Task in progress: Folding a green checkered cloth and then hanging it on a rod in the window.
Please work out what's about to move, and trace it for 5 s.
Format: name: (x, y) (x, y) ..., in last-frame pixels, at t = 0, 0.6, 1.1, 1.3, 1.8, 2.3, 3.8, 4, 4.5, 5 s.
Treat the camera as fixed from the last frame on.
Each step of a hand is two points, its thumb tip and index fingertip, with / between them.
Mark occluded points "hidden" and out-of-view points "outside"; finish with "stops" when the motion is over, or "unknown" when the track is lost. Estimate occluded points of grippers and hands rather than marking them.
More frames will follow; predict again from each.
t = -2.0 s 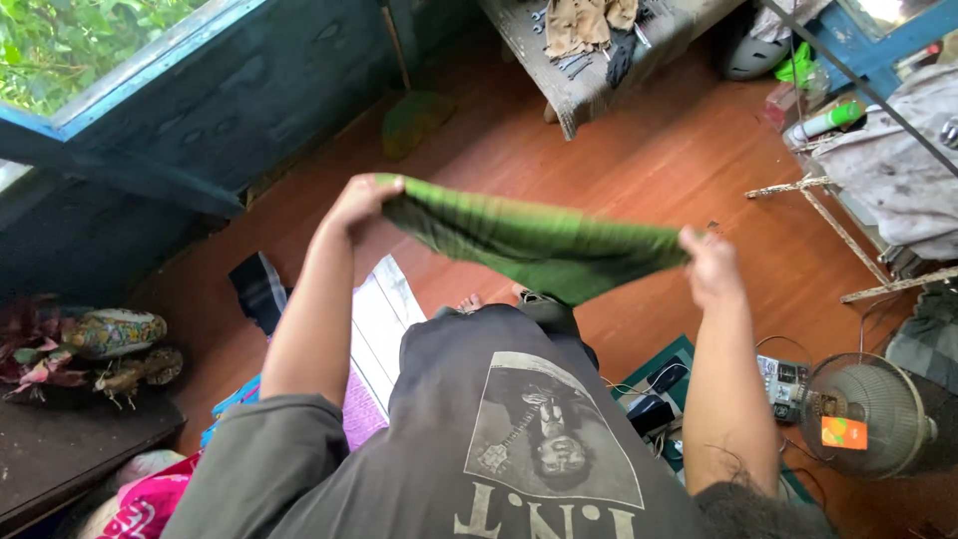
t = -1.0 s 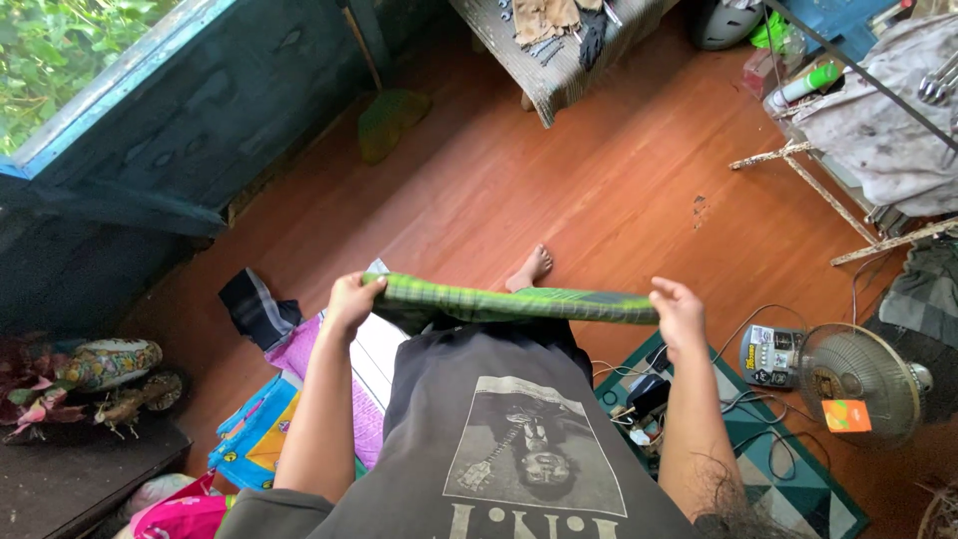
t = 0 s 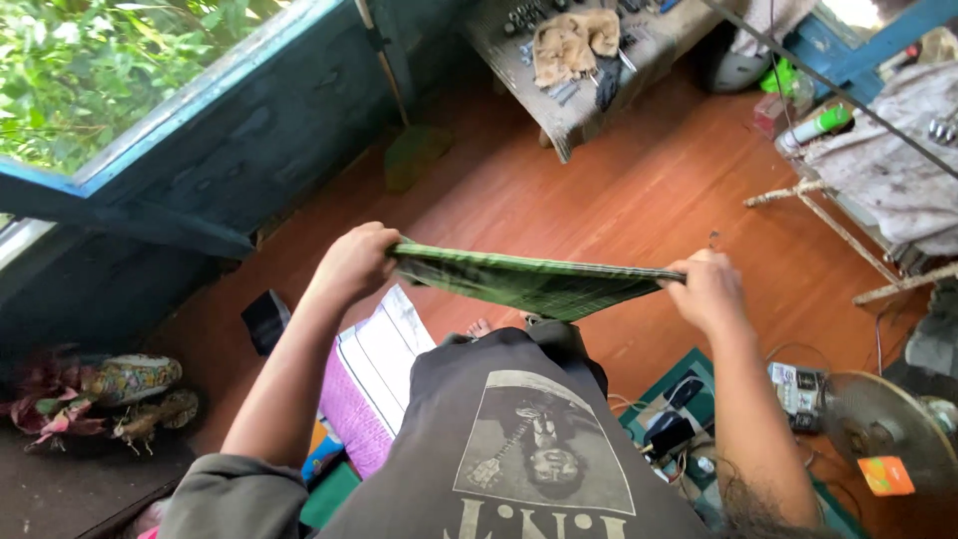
green checkered cloth: (536, 281) (495, 269) (475, 275) (514, 262) (554, 234) (634, 267) (666, 175) (646, 181) (739, 123) (594, 260)
left hand: (390, 257)/(394, 250) (490, 288)/(474, 286) (412, 265)/(391, 267) (388, 259)/(382, 248) (373, 228)/(373, 225) (641, 261)/(639, 243) (741, 65)/(721, 78) (643, 84)/(644, 86) (555, 95)/(563, 94) (460, 266)/(454, 267)
right hand: (659, 283)/(661, 275) (519, 274)/(510, 267) (595, 283)/(584, 276) (655, 248)/(649, 238) (734, 225)/(728, 231) (649, 247)/(658, 246) (732, 243)/(736, 233) (742, 235)/(742, 226) (901, 120)/(895, 114) (748, 295)/(740, 289)

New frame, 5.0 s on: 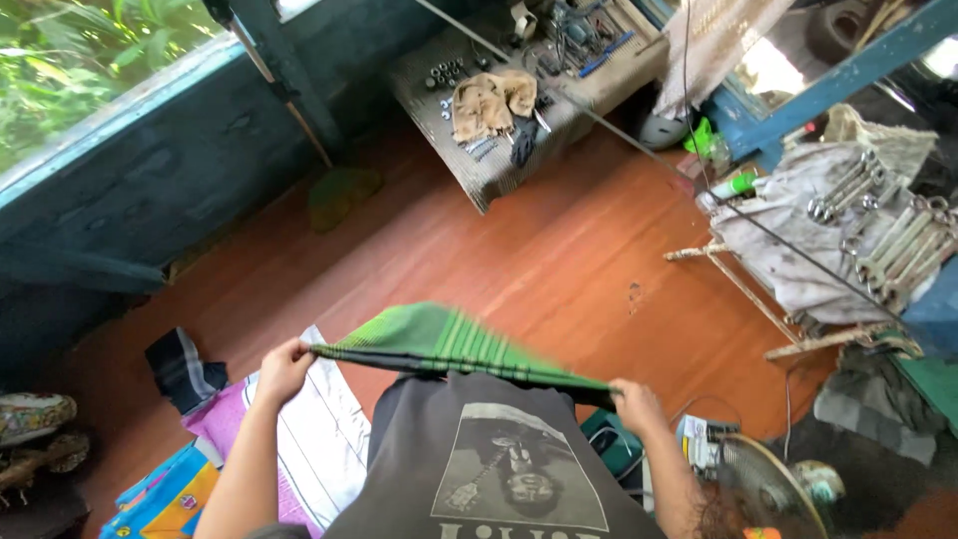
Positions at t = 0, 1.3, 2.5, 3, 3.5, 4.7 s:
green checkered cloth: (457, 352) (403, 347) (318, 311) (340, 236) (415, 322) (483, 460)
left hand: (313, 353)/(309, 353) (405, 334)/(401, 330) (214, 317)/(217, 296) (150, 100)/(154, 120) (299, 299)/(295, 301) (385, 402)/(390, 404)
right hand: (612, 397)/(607, 388) (409, 341)/(426, 325) (423, 345)/(428, 337) (598, 282)/(603, 272) (512, 435)/(513, 429) outside/(566, 538)

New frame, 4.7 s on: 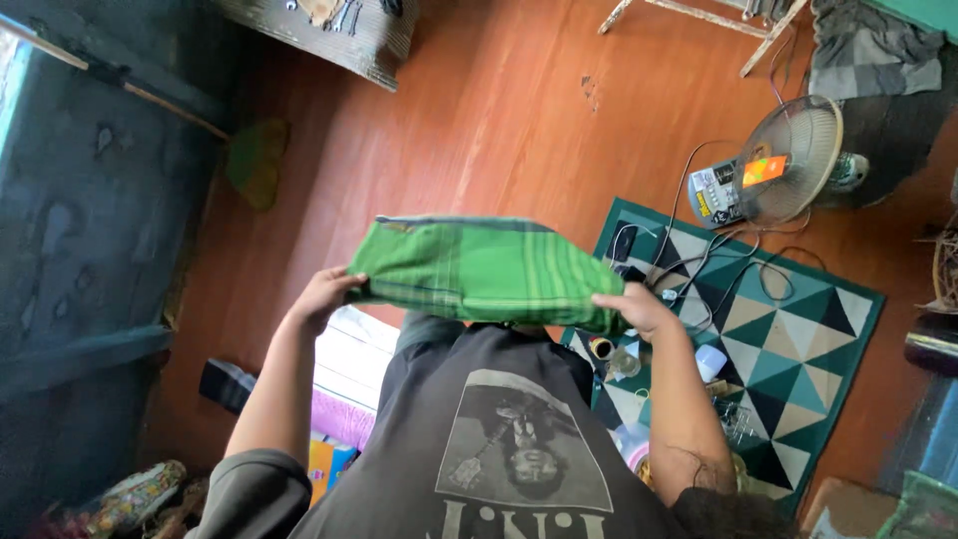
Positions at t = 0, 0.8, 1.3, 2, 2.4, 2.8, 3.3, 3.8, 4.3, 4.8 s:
green checkered cloth: (484, 273) (513, 151) (500, 318) (473, 203) (380, 277) (65, 355) (156, 325) (77, 313) (214, 292) (248, 320)
left hand: (366, 275)/(374, 277) (361, 192)/(351, 164) (404, 352)/(390, 342) (228, 241)/(248, 241) (74, 289)/(108, 285) (218, 320)/(217, 309) outside outside (234, 323)/(204, 257) (214, 334)/(233, 314)
right hand: (594, 301)/(590, 294) (671, 216)/(663, 205) (603, 346)/(601, 328) (691, 154)/(695, 150) (605, 148)/(605, 154) (208, 332)/(185, 299) (306, 300)/(278, 293) (261, 200)/(255, 189) (250, 292)/(253, 285) (264, 297)/(251, 257)

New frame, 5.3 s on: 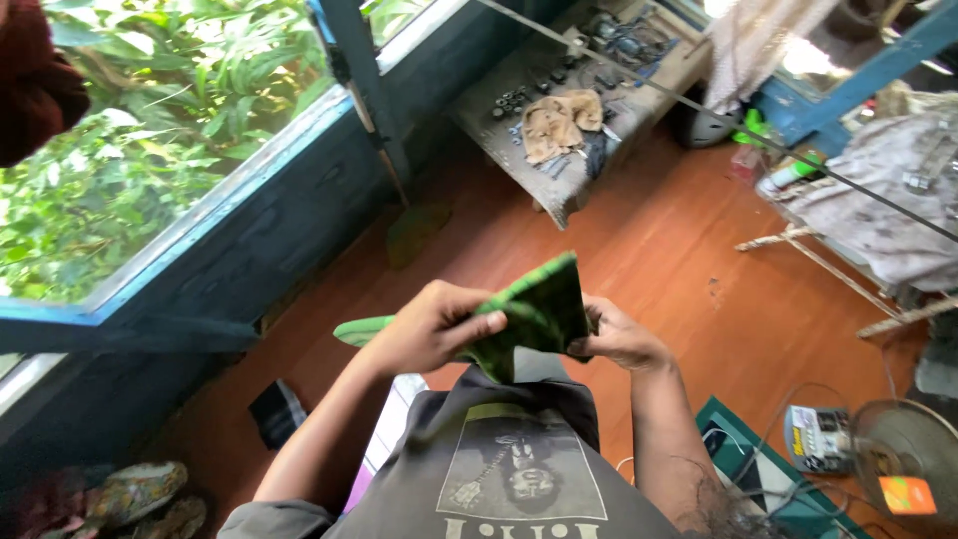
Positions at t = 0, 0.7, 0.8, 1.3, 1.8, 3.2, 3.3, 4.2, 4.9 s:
green checkered cloth: (524, 314) (479, 119) (476, 105) (483, 63) outside (517, 12) (516, 4) (488, 21) (448, 33)
left hand: (503, 328)/(514, 329) (451, 90)/(467, 82) (456, 63)/(472, 55) outside/(455, 4) outside outside outside outside (407, 52)/(406, 53)
right hand: (572, 346)/(555, 326) (531, 160)/(497, 171) (524, 144)/(492, 155) (532, 115)/(508, 122) (612, 0)/outside (602, 28)/(610, 24) (598, 54)/(603, 54) (580, 56)/(578, 65) (534, 70)/(544, 79)

